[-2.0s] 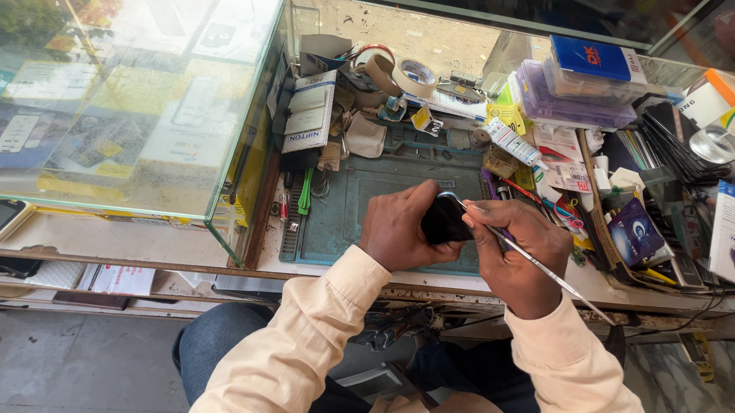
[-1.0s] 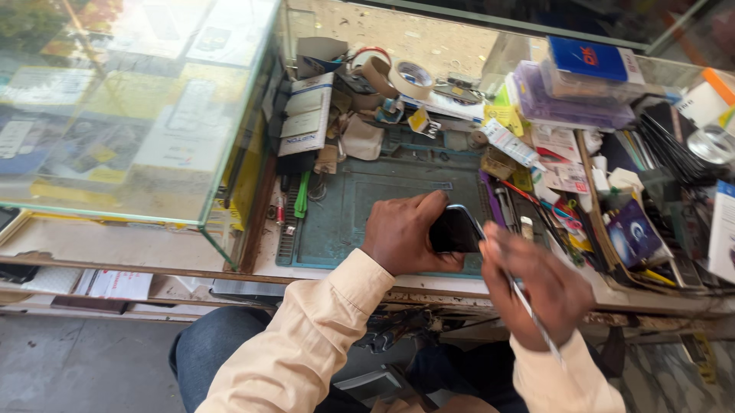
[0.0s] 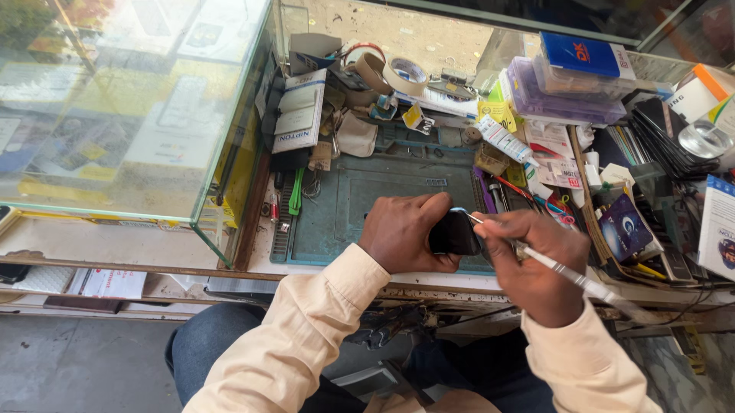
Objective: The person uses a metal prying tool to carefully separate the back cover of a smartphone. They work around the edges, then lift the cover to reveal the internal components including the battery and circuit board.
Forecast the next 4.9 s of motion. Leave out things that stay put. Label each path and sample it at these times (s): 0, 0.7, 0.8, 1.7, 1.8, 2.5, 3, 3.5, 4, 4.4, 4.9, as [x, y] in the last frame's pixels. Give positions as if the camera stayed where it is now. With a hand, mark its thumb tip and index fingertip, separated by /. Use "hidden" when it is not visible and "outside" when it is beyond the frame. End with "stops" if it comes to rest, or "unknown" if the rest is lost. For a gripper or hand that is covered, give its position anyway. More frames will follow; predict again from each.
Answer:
smartphone body with black screen: [454, 233] [446, 231] [447, 230] [457, 250] [455, 246] [456, 252] [459, 239] [423, 234] [422, 237] [421, 239] [419, 247]
metal prying tool: [559, 268] [484, 295] [490, 295] [552, 269] [578, 274] [530, 301] [534, 286] [501, 271] [497, 262] [466, 297] [519, 251]
left hand: [456, 248]/[436, 218] [455, 253]/[435, 217] [455, 249]/[434, 214] [454, 271]/[450, 231] [454, 265]/[444, 230] [451, 270]/[443, 233] [443, 265]/[445, 219] [407, 261]/[419, 217] [404, 263]/[413, 221] [406, 263]/[418, 221] [402, 269]/[413, 228]
right hand: [480, 231]/[490, 228] [465, 237]/[472, 243] [468, 235]/[473, 241] [487, 233]/[493, 228] [503, 235]/[514, 225] [487, 258]/[495, 254] [482, 236]/[493, 232] [451, 237]/[456, 235] [454, 243]/[458, 239] [446, 254]/[451, 245] [469, 249]/[463, 243]

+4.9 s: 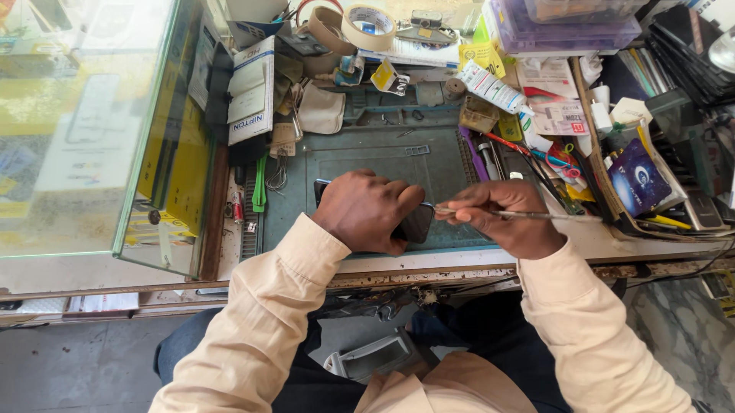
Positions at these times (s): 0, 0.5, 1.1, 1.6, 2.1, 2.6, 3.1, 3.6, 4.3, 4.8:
smartphone body with black screen: [412, 221] [393, 204] [391, 194] [390, 187] [391, 186] [394, 191] [406, 207] [404, 204] [410, 213] [406, 207]
metal prying tool: [519, 215] [464, 252] [434, 258] [441, 245] [447, 244] [447, 237] [514, 215] [525, 242] [543, 242] [531, 246]
left hand: [398, 247]/[403, 202] [394, 224]/[383, 186] [408, 214]/[379, 184] [406, 204]/[376, 177] [405, 202]/[375, 176] [409, 208]/[378, 182] [410, 223]/[392, 189] [398, 231]/[382, 186] [403, 224]/[387, 203] [403, 222]/[393, 194]
right hand: [464, 218]/[458, 212] [427, 227]/[436, 208] [405, 204]/[419, 211] [407, 199]/[418, 198] [411, 206]/[419, 202] [412, 197]/[421, 193] [433, 201]/[439, 197] [459, 208]/[465, 205] [483, 221]/[489, 219] [470, 221]/[470, 208]

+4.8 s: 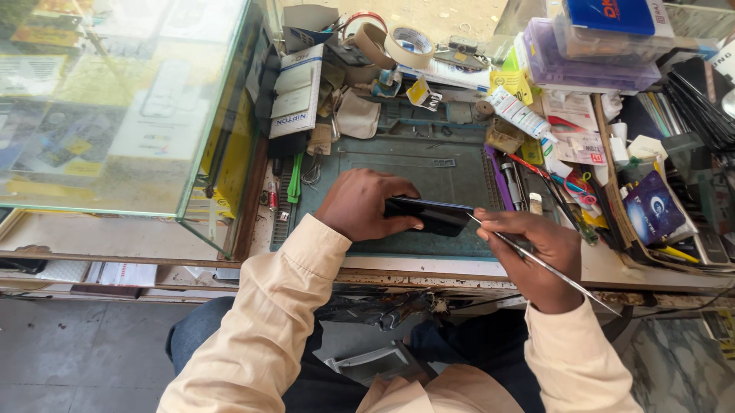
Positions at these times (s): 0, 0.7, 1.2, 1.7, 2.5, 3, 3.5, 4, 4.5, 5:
smartphone body with black screen: [425, 215] [426, 217] [426, 217] [429, 217] [428, 222] [429, 222] [427, 217] [414, 210] [409, 210] [405, 202]
metal prying tool: [543, 264] [539, 253] [538, 251] [536, 254] [542, 264] [541, 261] [519, 261] [497, 256] [489, 256] [467, 247]
right hand: [485, 235]/[487, 222] [479, 229]/[483, 224] [475, 229]/[480, 223] [464, 227]/[468, 226] [473, 240]/[481, 237] [474, 237]/[482, 234] [458, 228]/[468, 229] [435, 222]/[446, 224] [431, 223]/[439, 223] [416, 214]/[414, 207]

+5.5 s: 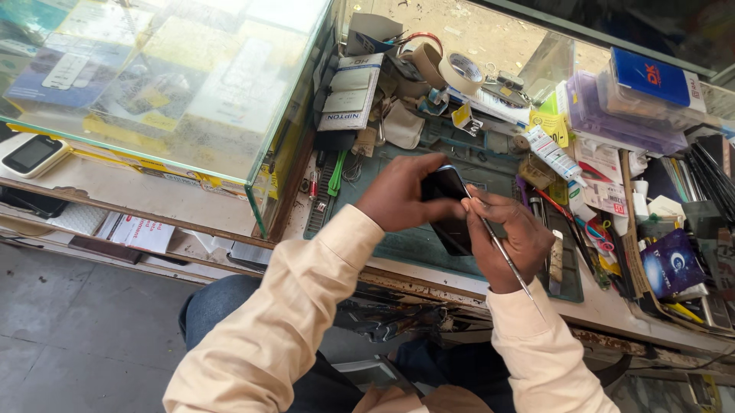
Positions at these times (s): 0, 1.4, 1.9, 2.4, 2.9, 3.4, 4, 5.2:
smartphone body with black screen: [449, 209] [436, 206] [437, 206] [439, 206] [436, 207] [434, 208] [437, 207] [425, 199]
metal prying tool: [504, 255] [487, 295] [485, 297] [482, 284] [479, 290] [482, 291] stops
left hand: [461, 214]/[449, 179] [454, 214]/[413, 135] [450, 231]/[415, 140] [443, 225]/[412, 141] [436, 226]/[410, 143] [438, 228]/[410, 145] [444, 222]/[413, 145] [446, 221]/[410, 130]
right hand: [467, 203]/[476, 206] [464, 260]/[467, 232] [466, 267]/[461, 228] [470, 260]/[468, 218] [467, 259]/[466, 222] stops

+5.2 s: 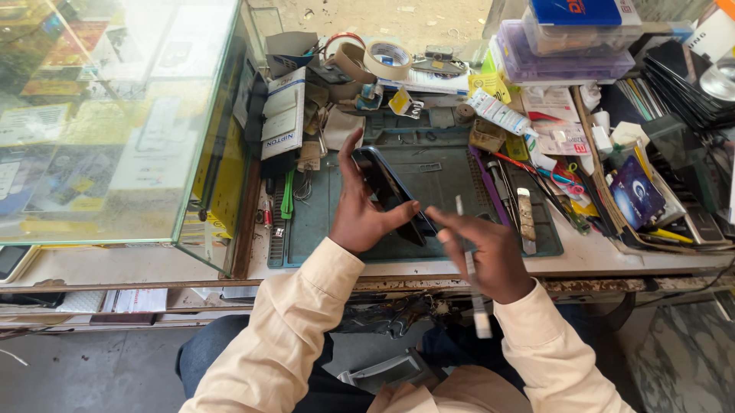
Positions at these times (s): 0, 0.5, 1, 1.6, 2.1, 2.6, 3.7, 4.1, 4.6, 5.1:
smartphone body with black screen: [389, 193] [392, 184] [391, 178] [391, 176] [396, 179] [388, 189] [390, 190] [385, 203] [381, 204] [379, 203]
blue phone back cover: [401, 188] [404, 175] [402, 166] [403, 165] [408, 172] [396, 183] [406, 183] [410, 182] [412, 180] [407, 183]
metal prying tool: [472, 268] [457, 214] [445, 222] [429, 211] [473, 218] [477, 238] [489, 237] [508, 235] [507, 234] [494, 240]
left hand: [414, 208]/[357, 131] [427, 191]/[348, 124] [424, 188]/[363, 134] [419, 175]/[371, 136] [417, 185]/[365, 139] [394, 185]/[356, 137] [393, 182]/[359, 133] [375, 186]/[360, 133] [368, 188]/[358, 131] [367, 188]/[354, 132]
right hand: [444, 234]/[435, 205] [418, 181]/[420, 164] [410, 183]/[411, 173] [406, 178]/[408, 170] [433, 175]/[435, 154] [428, 217]/[413, 199] [445, 210]/[427, 203] [460, 196]/[434, 207] [462, 195]/[436, 208] [451, 212]/[435, 213]

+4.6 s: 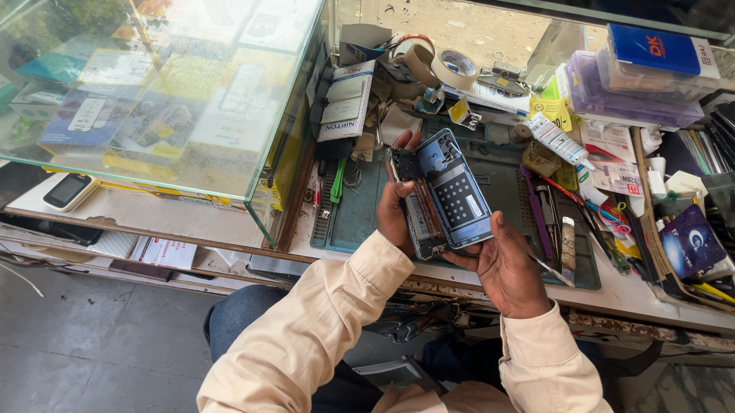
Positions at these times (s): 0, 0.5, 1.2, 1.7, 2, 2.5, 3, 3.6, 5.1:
smartphone body with black screen: [418, 206] [417, 205] [417, 207] [421, 211] [413, 206] [412, 204] [402, 207] [420, 201] [432, 208]
blue phone back cover: [452, 189] [446, 191] [446, 198] [453, 203] [471, 200] [490, 210] [491, 212] [492, 217] [452, 257]
metal prying tool: [540, 262] [523, 265] [518, 264] [517, 258] [539, 260] [561, 264] [563, 267] [569, 274] [549, 282]
left hand: [411, 188]/[409, 132] [410, 187]/[406, 131] [411, 186]/[412, 142] [412, 188]/[416, 144] [400, 182]/[402, 140] [397, 182]/[397, 152] [380, 166]/[384, 160] [401, 179]/[383, 179] [422, 215]/[418, 206]
right hand: [500, 214]/[471, 222] [485, 228]/[468, 226] [486, 218]/[476, 204] [487, 222]/[480, 208] [505, 220]/[500, 207] [527, 226]/[523, 214] [529, 229]/[526, 216] [533, 231]/[528, 220] [496, 250]/[484, 248]

